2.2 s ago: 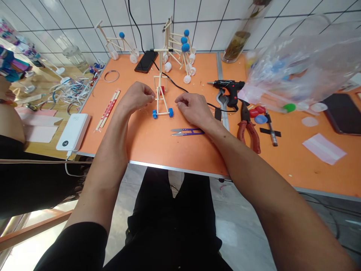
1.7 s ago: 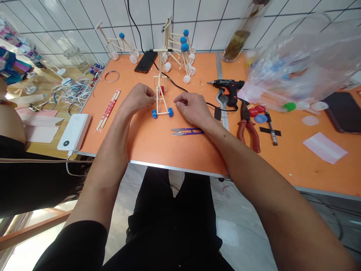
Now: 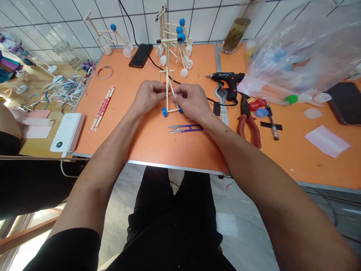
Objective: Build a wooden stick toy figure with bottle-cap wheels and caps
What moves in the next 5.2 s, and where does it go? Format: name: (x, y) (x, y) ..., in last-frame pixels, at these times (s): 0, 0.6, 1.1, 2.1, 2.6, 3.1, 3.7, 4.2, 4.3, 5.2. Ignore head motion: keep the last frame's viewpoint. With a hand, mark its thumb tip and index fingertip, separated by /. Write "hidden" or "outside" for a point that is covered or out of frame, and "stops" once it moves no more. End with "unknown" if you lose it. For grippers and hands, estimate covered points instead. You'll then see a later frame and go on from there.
wooden stick tricycle with blue and red bottle-cap wheels: (168, 79) (168, 79) (168, 79) (170, 80) (168, 79) (168, 80) (169, 77) (163, 71) (163, 70) (182, 82)
left hand: (175, 95)/(168, 97) (172, 95)/(167, 97) (174, 94)/(169, 97) (176, 93)/(167, 98) (170, 95)/(167, 95) (166, 94)/(158, 98) (169, 100)/(164, 103) (162, 90)/(155, 92) (163, 89)/(156, 92) (167, 101)/(164, 100)
right hand: (167, 96)/(169, 99) (169, 97)/(170, 101) (168, 97)/(170, 101) (166, 88)/(171, 95) (170, 86)/(176, 89) (178, 89)/(179, 88) (175, 89)/(178, 89) (178, 90)/(180, 88) (179, 87)/(181, 85) (183, 80)/(186, 74)

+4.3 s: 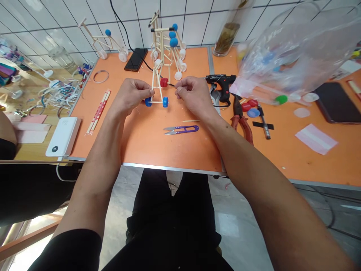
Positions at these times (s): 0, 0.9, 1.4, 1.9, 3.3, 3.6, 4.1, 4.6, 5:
wooden stick tricycle with blue and red bottle-cap wheels: (157, 74) (176, 85) (172, 87) (174, 88) (162, 81) stops
left hand: (158, 93)/(151, 95) (162, 104)/(159, 103) (158, 96)/(156, 94) (165, 103)/(164, 100) (180, 96)/(166, 100) (159, 78)/(150, 88) (154, 76)/(146, 84) (173, 98)/(167, 99) (175, 96)/(164, 104)
right hand: (173, 90)/(176, 88) (177, 83)/(180, 77) (174, 85)/(179, 84) (174, 84)/(181, 80) (165, 95)/(166, 95) (166, 94)/(169, 96) (166, 94)/(170, 97) (164, 93)/(171, 97) (163, 92)/(169, 97)

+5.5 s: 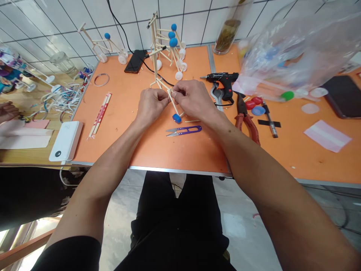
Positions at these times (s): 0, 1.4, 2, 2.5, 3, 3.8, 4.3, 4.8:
left hand: (175, 98)/(164, 104) (173, 96)/(160, 106) (176, 94)/(162, 105) (176, 95)/(163, 106) (179, 92)/(162, 107) (171, 98)/(163, 104) (166, 91)/(163, 93) (171, 95)/(162, 94)

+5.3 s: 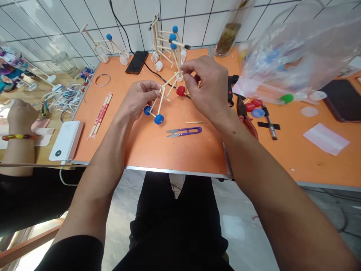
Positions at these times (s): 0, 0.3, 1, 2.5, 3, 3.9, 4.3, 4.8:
wooden stick tricycle with blue and red bottle-cap wheels: (170, 84) (171, 88) (180, 88) (168, 73) (165, 63) (184, 75) (170, 84) (165, 88)
left hand: (163, 95)/(159, 91) (170, 97)/(164, 94) (172, 101)/(170, 95) (172, 78)/(159, 81) (160, 74)/(154, 78) (173, 80)/(170, 83) (164, 69)/(162, 90) (166, 84)/(162, 92)
right hand: (183, 77)/(174, 76) (178, 87)/(167, 90) (182, 89)/(176, 96) (171, 86)/(166, 88) (163, 75)/(166, 82) (168, 77)/(172, 85) (160, 97)/(166, 95) (159, 99)/(165, 99)

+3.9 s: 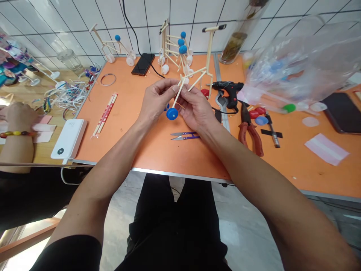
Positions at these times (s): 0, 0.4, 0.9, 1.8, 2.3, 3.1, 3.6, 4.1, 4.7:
wooden stick tricycle with blue and red bottle-cap wheels: (192, 79) (178, 87) (172, 91) (167, 91) (172, 89) (167, 96) stops
left hand: (181, 84)/(178, 86) (174, 73)/(170, 93) (174, 88)/(169, 94) (171, 88)/(165, 93) (157, 79)/(150, 84) (169, 96)/(161, 91) (170, 96)/(159, 95) stops
right hand: (177, 81)/(179, 89) (168, 100)/(173, 97) (167, 102)/(172, 102) (167, 104)/(174, 101) (176, 101)/(179, 100) (167, 104)/(175, 105) (169, 103)/(176, 107) (171, 104)/(174, 107) (168, 103)/(176, 106)

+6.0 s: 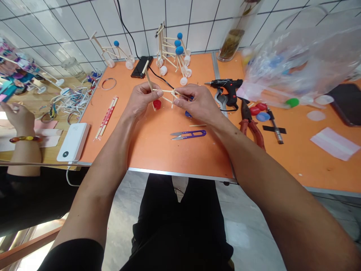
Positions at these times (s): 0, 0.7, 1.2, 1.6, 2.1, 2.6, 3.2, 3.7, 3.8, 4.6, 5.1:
left hand: (169, 89)/(158, 94) (169, 94)/(158, 94) (165, 96)/(159, 92) (163, 91)/(159, 88) (146, 88)/(144, 82) (159, 102)/(158, 100) (169, 102)/(166, 105) (173, 98)/(166, 104) (175, 97)/(166, 105) (175, 96)/(168, 88) (175, 97)/(169, 95)
right hand: (168, 101)/(175, 104) (164, 104)/(174, 106) (172, 93)/(172, 95) (178, 107)/(176, 108) (178, 106)/(173, 108) (184, 97)/(183, 99) (178, 110)/(177, 114) (175, 109)/(174, 114) (175, 110)/(174, 113) (173, 110)/(173, 113) (166, 101)/(167, 105)

